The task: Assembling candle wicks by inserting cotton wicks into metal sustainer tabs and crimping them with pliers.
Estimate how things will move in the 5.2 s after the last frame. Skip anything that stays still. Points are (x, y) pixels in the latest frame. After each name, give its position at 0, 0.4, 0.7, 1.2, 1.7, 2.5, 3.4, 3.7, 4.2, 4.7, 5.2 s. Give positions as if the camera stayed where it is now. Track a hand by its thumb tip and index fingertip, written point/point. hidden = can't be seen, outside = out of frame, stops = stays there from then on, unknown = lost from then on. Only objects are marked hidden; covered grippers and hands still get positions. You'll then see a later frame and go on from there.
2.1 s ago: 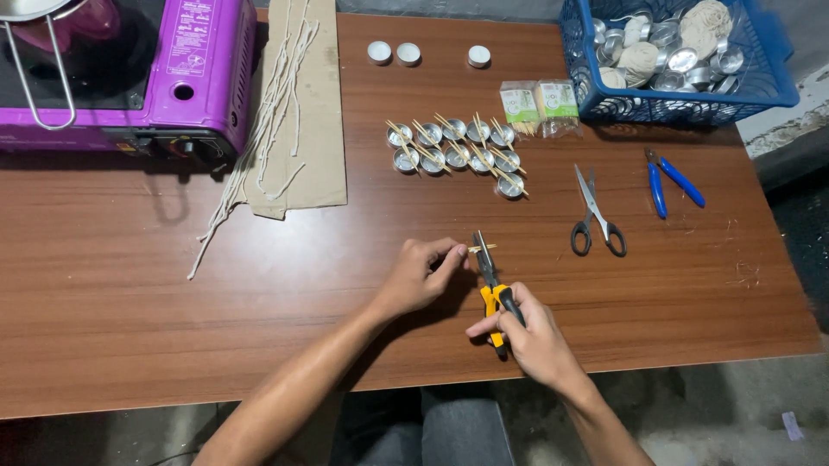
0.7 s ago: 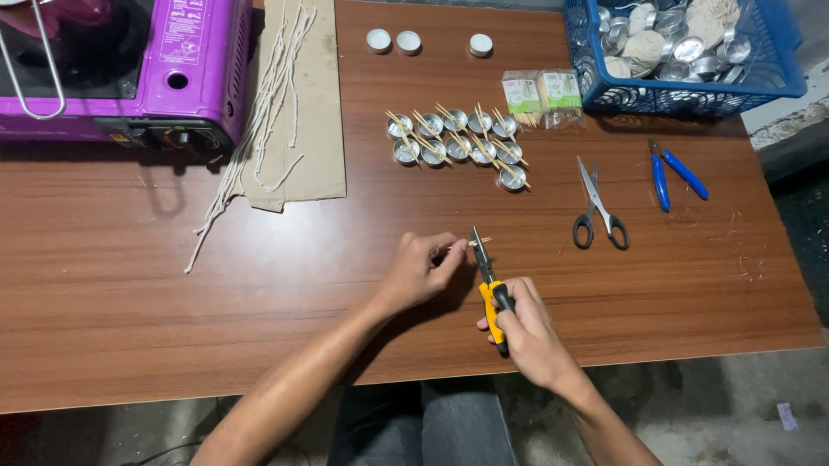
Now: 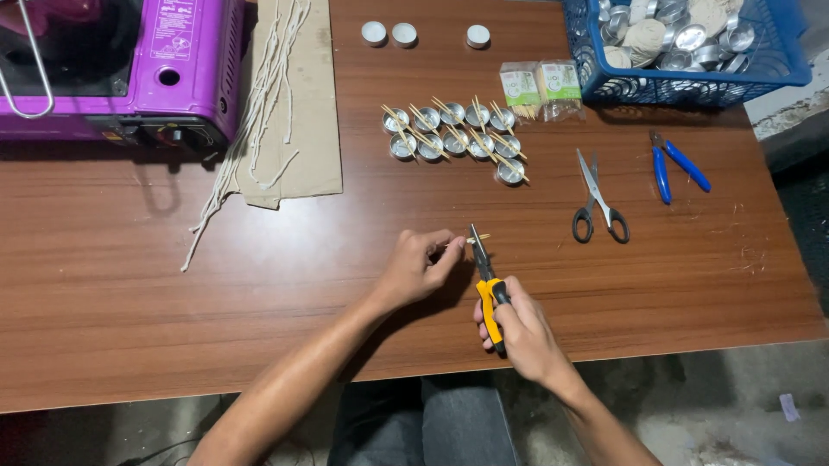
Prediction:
yellow and black pliers: (488, 283) (488, 282) (489, 279) (492, 282) (493, 282) (489, 281) (489, 281) (506, 274) (568, 210) (578, 190) (588, 187)
wick and toothpick assembly: (473, 239) (472, 238) (473, 236) (474, 238) (474, 238) (472, 238) (472, 236) (472, 234) (467, 226) (458, 212) (460, 217)
left hand: (462, 242)/(450, 268) (464, 240)/(456, 260) (462, 240)/(456, 261) (461, 241)/(458, 260) (462, 241)/(458, 259) (462, 243)/(452, 262) (462, 240)/(457, 260) (461, 234)/(456, 258) (448, 224)/(446, 246) (437, 210)/(434, 238) (446, 218)/(438, 240)
right hand: (497, 307)/(481, 302) (496, 308)/(482, 301) (499, 311)/(491, 300) (501, 311)/(491, 302) (505, 312)/(495, 307) (507, 307)/(495, 306) (505, 308)/(490, 303) (518, 302)/(508, 298) (553, 230)/(573, 231) (564, 207)/(586, 207) (522, 206)/(519, 199)

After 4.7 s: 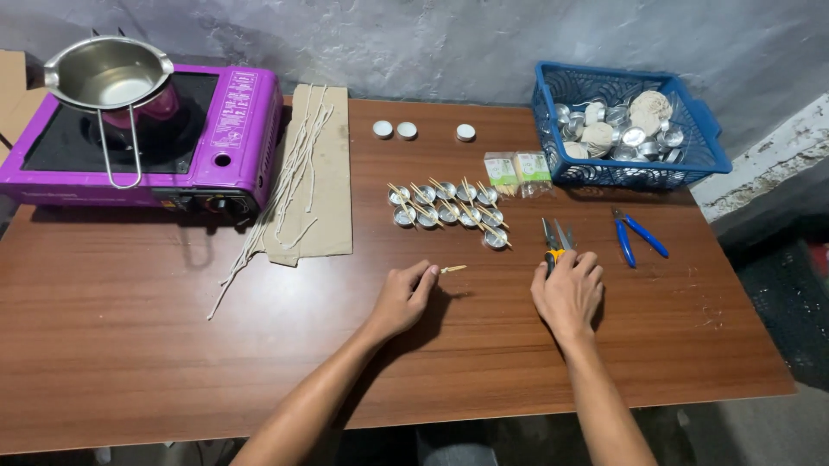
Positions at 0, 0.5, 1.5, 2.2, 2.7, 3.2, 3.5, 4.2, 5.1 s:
metal tealight cup: hidden hidden hidden hidden hidden hidden hidden (616, 136) (472, 238)
right hand: (544, 268)/(563, 268) (506, 265)/(504, 260) (452, 276)/(450, 269) (452, 274)/(450, 270) (454, 274)/(452, 270) (554, 195)/(553, 187) (610, 150)/(607, 150) (600, 133)/(600, 134) (476, 252)/(470, 250)

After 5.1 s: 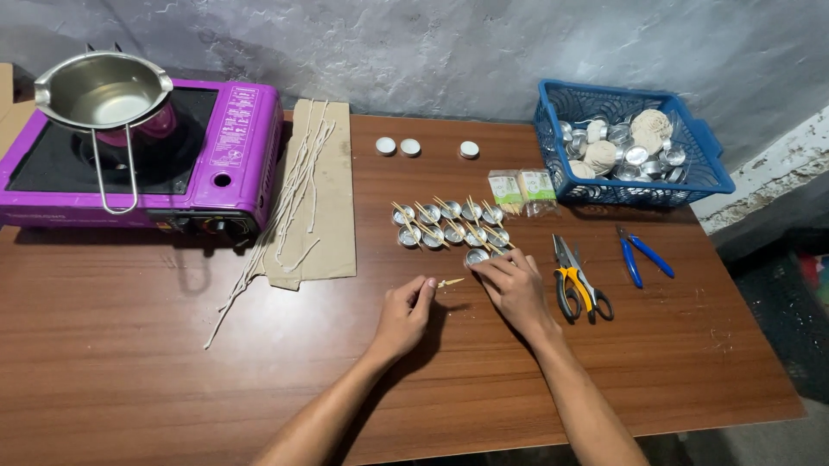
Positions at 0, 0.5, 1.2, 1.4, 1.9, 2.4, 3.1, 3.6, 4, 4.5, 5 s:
wick and toothpick assembly: (449, 282) (457, 291) (472, 269) (483, 254) stops
left hand: (433, 279)/(427, 308) (444, 288)/(437, 311) (434, 280)/(442, 293) (437, 284)/(443, 288) (441, 288)/(446, 298) stops
right hand: (481, 273)/(474, 271) (470, 293)/(465, 289) (492, 276)/(486, 272) (501, 265)/(500, 262) (494, 267)/(494, 264) (490, 267)/(492, 262) (482, 270)/(484, 272) (502, 266)/(506, 261) (497, 264)/(499, 263) stops

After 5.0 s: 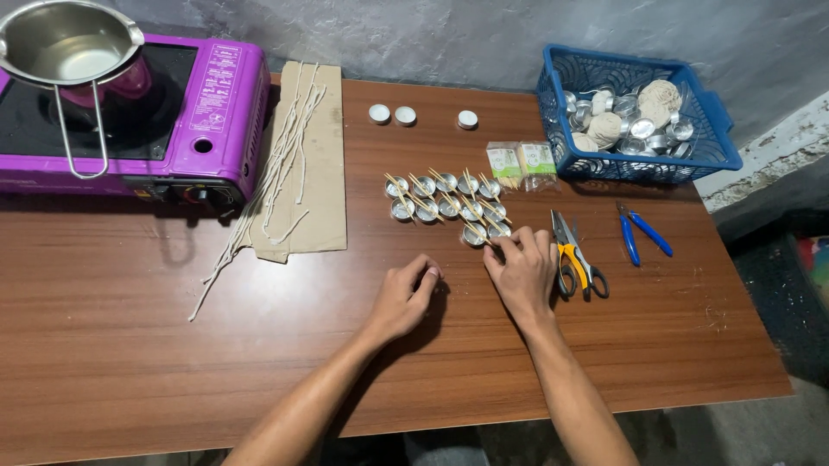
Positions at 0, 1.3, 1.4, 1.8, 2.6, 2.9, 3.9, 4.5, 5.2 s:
black-handled scissors: (580, 255) (580, 255) (580, 255) (580, 255) (580, 255) (584, 260) (593, 245) (633, 274) (518, 319)
length of cotton wick: (293, 227) (293, 227) (293, 227) (293, 227) (293, 227) (304, 227) hidden (338, 228) (403, 259)
left hand: (435, 271)/(442, 278) (369, 240)/(383, 259) (366, 239)/(380, 259) (367, 241)/(381, 260) (316, 236)/(311, 221) (301, 234)/(297, 230) (325, 229)/(324, 228) (337, 231)/(335, 229) (400, 260)/(403, 259)
right hand: (492, 248)/(496, 246) (554, 283)/(562, 277) (552, 281)/(561, 277) (557, 281)/(564, 278) (560, 281)/(578, 280) (575, 277)/(588, 278) (620, 275)/(634, 263) (653, 289)/(664, 280) (508, 359)/(516, 361)

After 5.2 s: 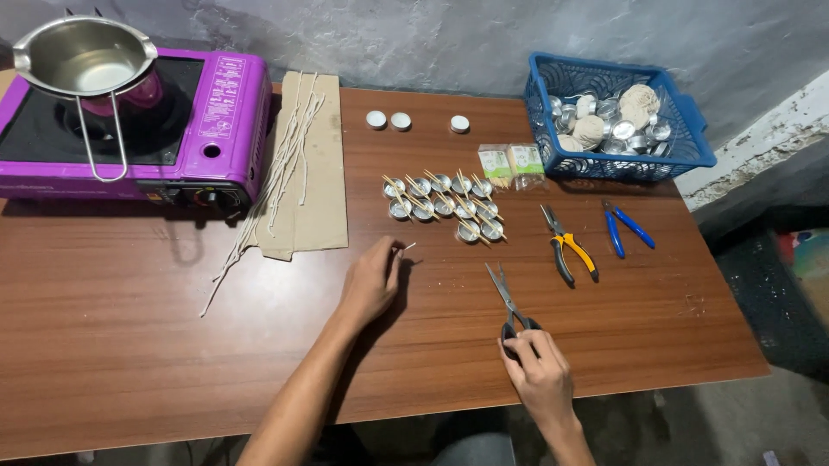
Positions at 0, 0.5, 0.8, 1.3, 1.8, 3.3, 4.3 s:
black-handled scissors: (512, 307) (514, 309) (524, 316) (468, 323) (459, 322) (462, 320) (556, 304)
length of cotton wick: (403, 250) (428, 268) (434, 271) (439, 274) (445, 282) hidden (291, 219)
left hand: (400, 253)/(402, 252) (425, 271)/(426, 273) (432, 271)/(430, 277) (434, 274)/(434, 283) (441, 283)/(438, 291) (448, 284)/(436, 291) (312, 220)/(311, 212)
right hand: (503, 345)/(511, 345) (520, 347)/(544, 335) (535, 343)/(540, 341) (469, 360)/(472, 366) (460, 356)/(469, 358) (460, 345)/(466, 362) (559, 331)/(578, 325)

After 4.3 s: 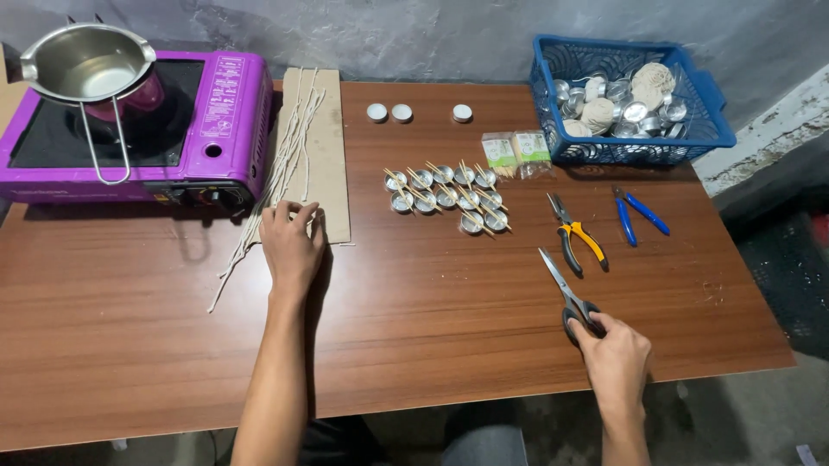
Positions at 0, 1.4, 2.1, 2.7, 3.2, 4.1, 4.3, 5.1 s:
short wick piece: hidden (417, 253) (477, 254) stops
pair of wooden toothpicks: hidden hidden hidden hidden (514, 180) (513, 181) (515, 184) (523, 199)
left hand: (318, 215)/(317, 207) (362, 226)/(366, 217) (371, 232)/(375, 223) (373, 232)/(377, 226) (374, 230)/(377, 226) (376, 237)/(378, 233) stops
right hand: (570, 322)/(591, 316) (437, 275)/(434, 267) (487, 251)/(487, 248) (529, 197)/(513, 179) (527, 194)/(523, 186) (519, 196)/(521, 188) (521, 198)/(523, 197) (537, 208)/(537, 206)

